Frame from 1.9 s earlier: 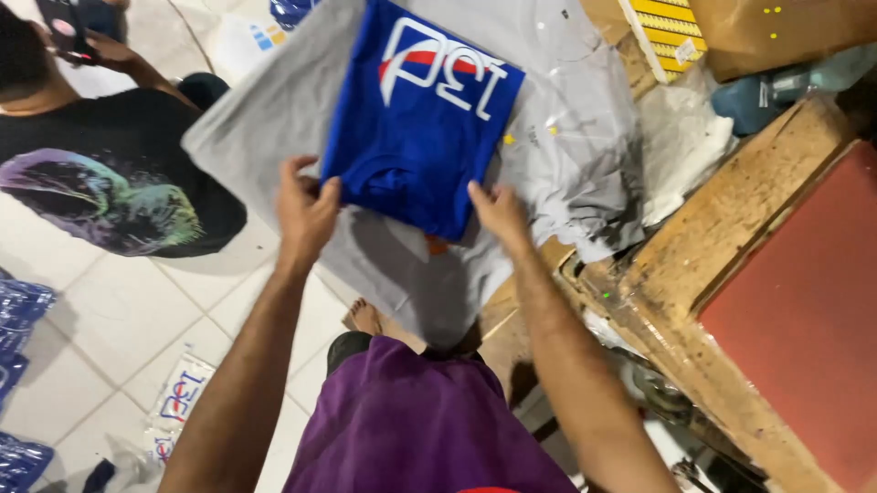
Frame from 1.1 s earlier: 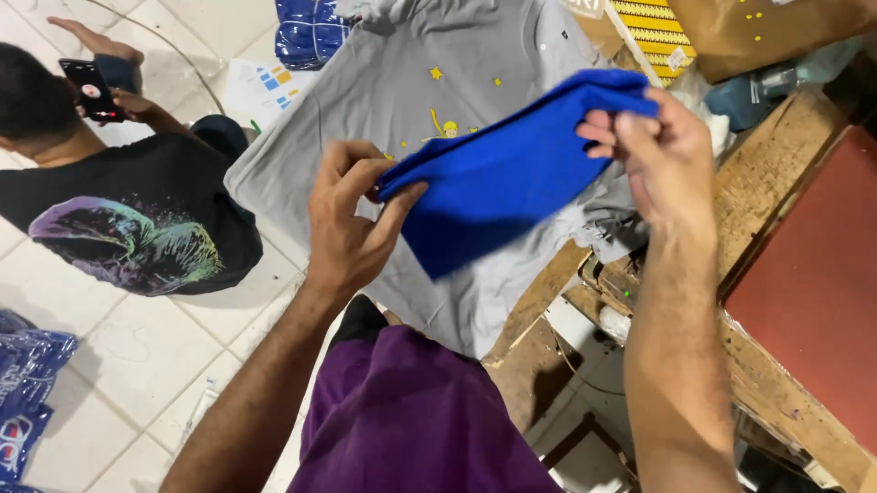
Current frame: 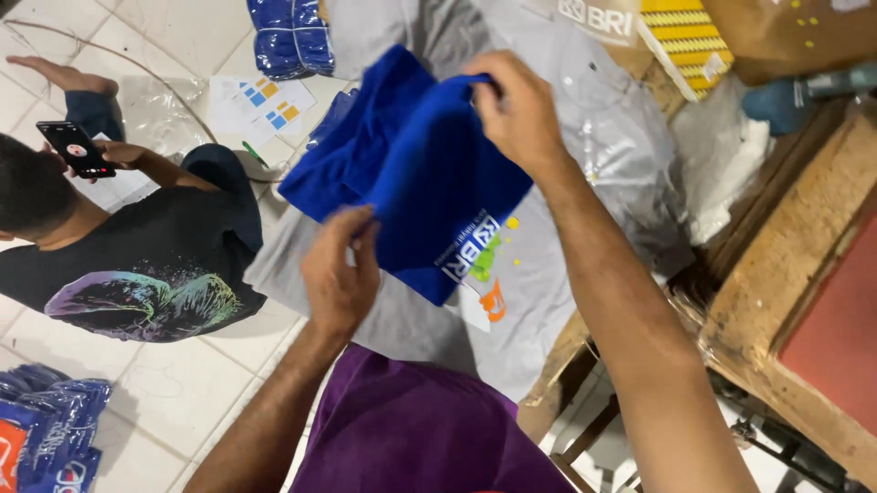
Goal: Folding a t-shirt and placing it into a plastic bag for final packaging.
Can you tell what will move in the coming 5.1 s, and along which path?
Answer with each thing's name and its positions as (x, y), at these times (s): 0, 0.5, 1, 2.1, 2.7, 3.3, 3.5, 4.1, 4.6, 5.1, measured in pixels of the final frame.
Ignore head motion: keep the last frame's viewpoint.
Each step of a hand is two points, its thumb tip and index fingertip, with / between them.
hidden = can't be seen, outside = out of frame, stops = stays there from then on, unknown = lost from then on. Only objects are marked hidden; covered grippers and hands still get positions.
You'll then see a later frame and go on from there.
blue printed t-shirt: (418, 171) (457, 216) (468, 227) (484, 242) (458, 251) (418, 242) (444, 250) (459, 253) (457, 249) (460, 245)
left hand: (369, 225)/(368, 213) (585, 390)/(602, 384) (459, 270)/(463, 232) (319, 213)/(287, 217) (255, 228)/(241, 237) (253, 227)/(243, 242) (256, 232)/(232, 237) (304, 157)/(290, 147) (333, 105)/(317, 90) (335, 82)/(329, 37)
right hand: (483, 85)/(466, 74) (607, 279)/(640, 267) (570, 309)/(605, 312) (594, 380)/(585, 371) (589, 391)/(586, 379) (595, 377)/(590, 374) (589, 348)/(574, 350) (626, 328)/(600, 330) (635, 337)/(628, 328) (648, 325)/(644, 320)

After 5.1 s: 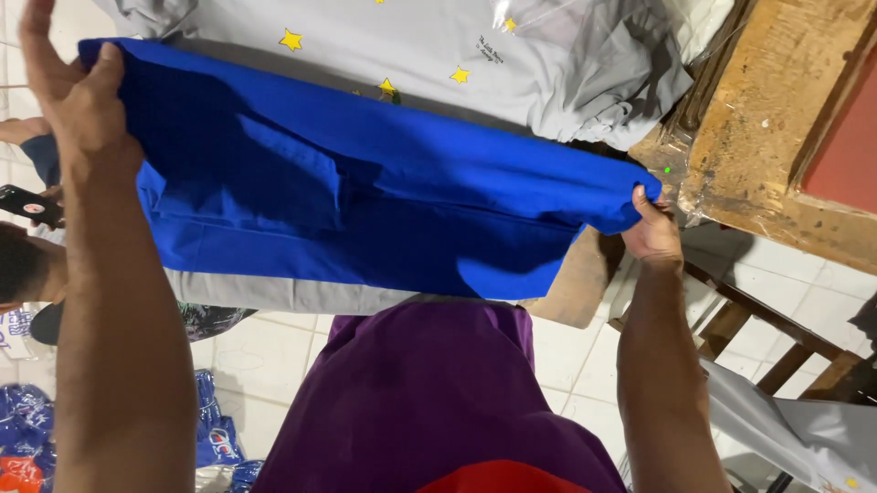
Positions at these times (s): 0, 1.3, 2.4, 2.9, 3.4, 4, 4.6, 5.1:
blue printed t-shirt: (363, 185) (369, 178) (328, 166) (328, 182) (354, 179) (368, 184) (367, 192) (384, 201)
left hand: (111, 50)/outside (327, 140)/(302, 87) (100, 251)/(81, 257) (106, 245)/(97, 231) (93, 251)/(93, 233) (81, 222)/(76, 233) (94, 226)/(96, 248) (186, 220)/(164, 221)
right hand: (639, 188)/(635, 182) (567, 189)/(590, 162) (549, 242)/(566, 214) (586, 256)/(578, 245) (576, 261)/(570, 262) (594, 266)/(591, 280) (603, 269)/(594, 278) (597, 263)/(585, 264)

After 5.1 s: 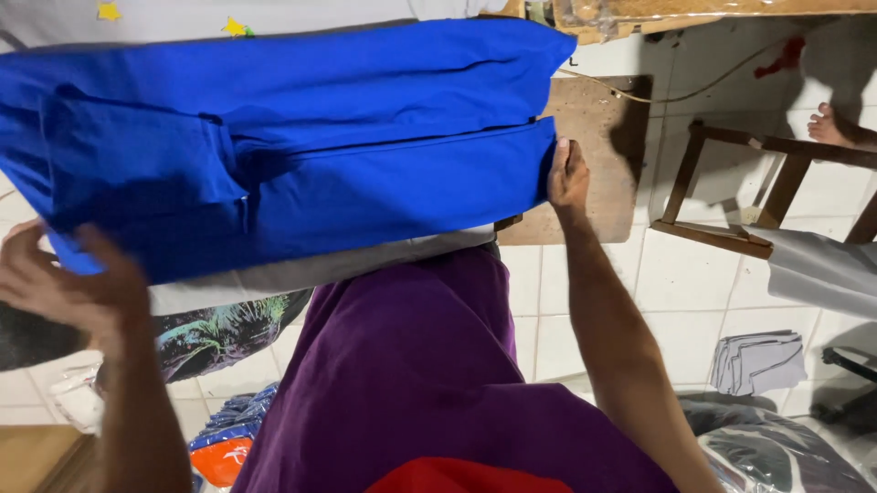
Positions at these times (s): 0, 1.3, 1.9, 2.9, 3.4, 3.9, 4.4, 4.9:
blue printed t-shirt: (281, 144) (273, 139) (231, 140) (380, 132) (266, 129) (230, 145) (241, 168) (279, 167)
left hand: (84, 223)/(56, 228) (165, 134)/(101, 95) (187, 77)/(118, 23) (536, 40)/(551, 28) (389, 34)/(384, 13) (396, 75)/(358, 35) (476, 219)/(475, 184) (492, 229)/(456, 162)
right hand: (566, 143)/(557, 150) (476, 90)/(489, 41) (538, 176)/(498, 207) (568, 182)/(576, 171) (434, 208)/(430, 190) (435, 185)/(421, 163) (403, 98)/(393, 33) (483, 191)/(504, 197)

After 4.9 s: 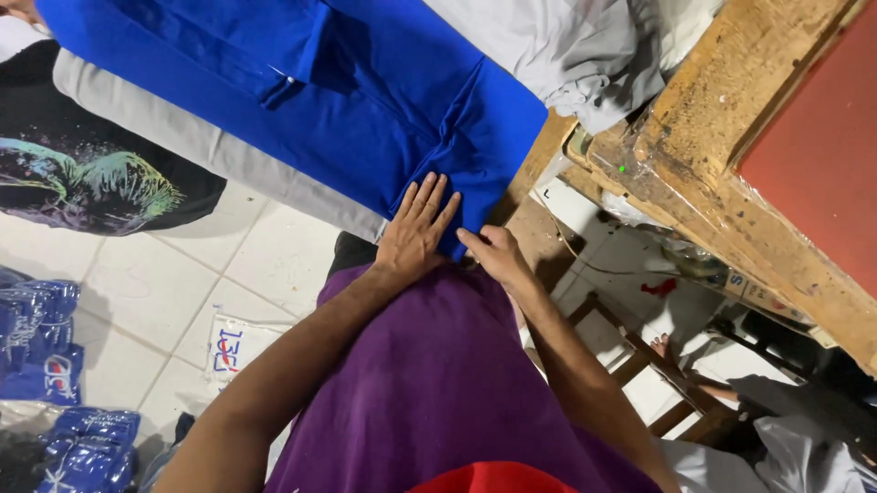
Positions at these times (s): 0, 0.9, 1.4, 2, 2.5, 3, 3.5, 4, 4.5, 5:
blue printed t-shirt: (315, 89) (277, 63) outside outside outside (332, 67) (340, 63) (345, 52) (348, 54) (340, 39)
left hand: (447, 263)/(461, 193) (387, 215)/(429, 173) (41, 8)/(69, 10) outside outside (228, 199)/(223, 180) (241, 145)/(232, 149) (232, 143)/(231, 147) (238, 141)/(214, 122) (243, 86)/(198, 51)
right hand: (458, 231)/(467, 247) (525, 113)/(518, 65) outside outside outside (434, 209)/(435, 193) (428, 127)/(445, 127) (447, 108)/(442, 125) (441, 89)/(444, 95) (450, 8)/(452, 23)

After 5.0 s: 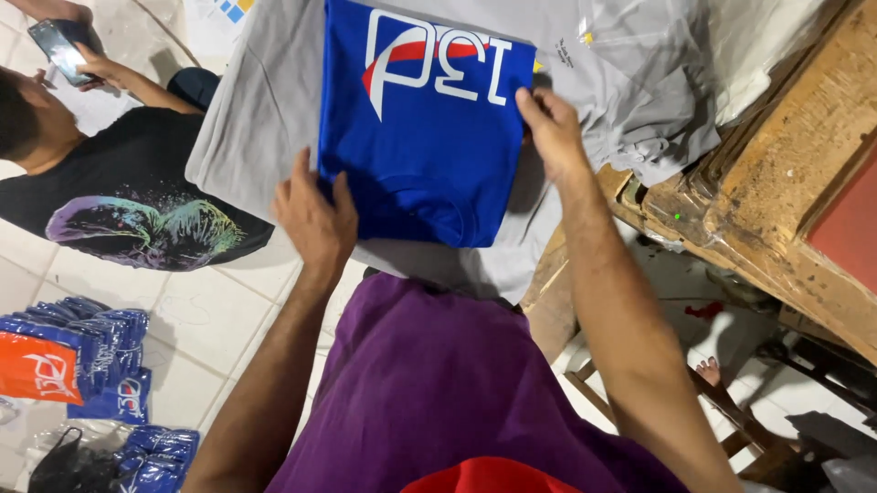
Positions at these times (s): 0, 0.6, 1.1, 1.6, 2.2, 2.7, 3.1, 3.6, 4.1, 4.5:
blue printed t-shirt: (422, 126) (428, 115) (443, 118) (431, 121) (428, 127) (419, 127) (416, 126) (418, 125) (416, 127) (416, 133)
left hand: (339, 173)/(305, 148) outside (458, 99)/(441, 54) (489, 181)/(474, 184) (484, 169)/(472, 177) (474, 180)/(492, 166) (483, 186)/(484, 182) (489, 187)/(487, 180) (508, 195)/(513, 150) (487, 190)/(491, 146)
right hand: (521, 93)/(519, 101) (525, 48)/(539, 65) (536, 160)/(537, 153) (501, 195)/(517, 187) (497, 183)/(516, 178) (497, 184)/(502, 173) (509, 181)/(506, 179) (486, 188)/(495, 186) (521, 178)/(504, 190) (500, 156)/(501, 127)

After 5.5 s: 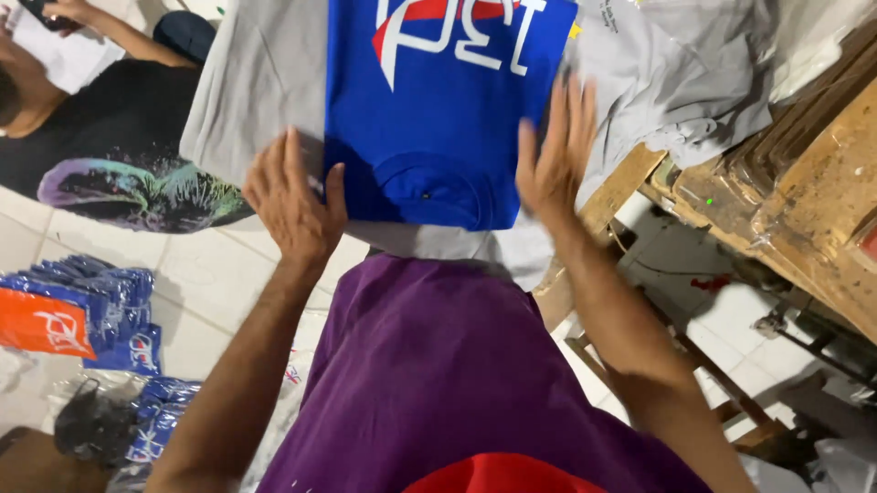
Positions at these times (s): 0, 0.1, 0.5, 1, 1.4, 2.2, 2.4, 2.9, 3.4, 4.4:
blue printed t-shirt: (438, 103) (430, 104) (440, 104) (419, 99) (406, 100) (384, 95) (392, 68) (519, 197) (568, 320) (603, 316)
left hand: (343, 164)/(303, 136) (340, 175)/(308, 169) (324, 175)/(310, 174) unknown
right hand: (520, 122)/(555, 78) (525, 66)/(552, 16) (515, 37)/(540, 16) (477, 234)/(477, 241) (495, 138)/(533, 123) (429, 177)/(436, 161) (397, 180)/(431, 185) (511, 287)/(523, 281) (543, 379)/(555, 376) (605, 367)/(620, 380)

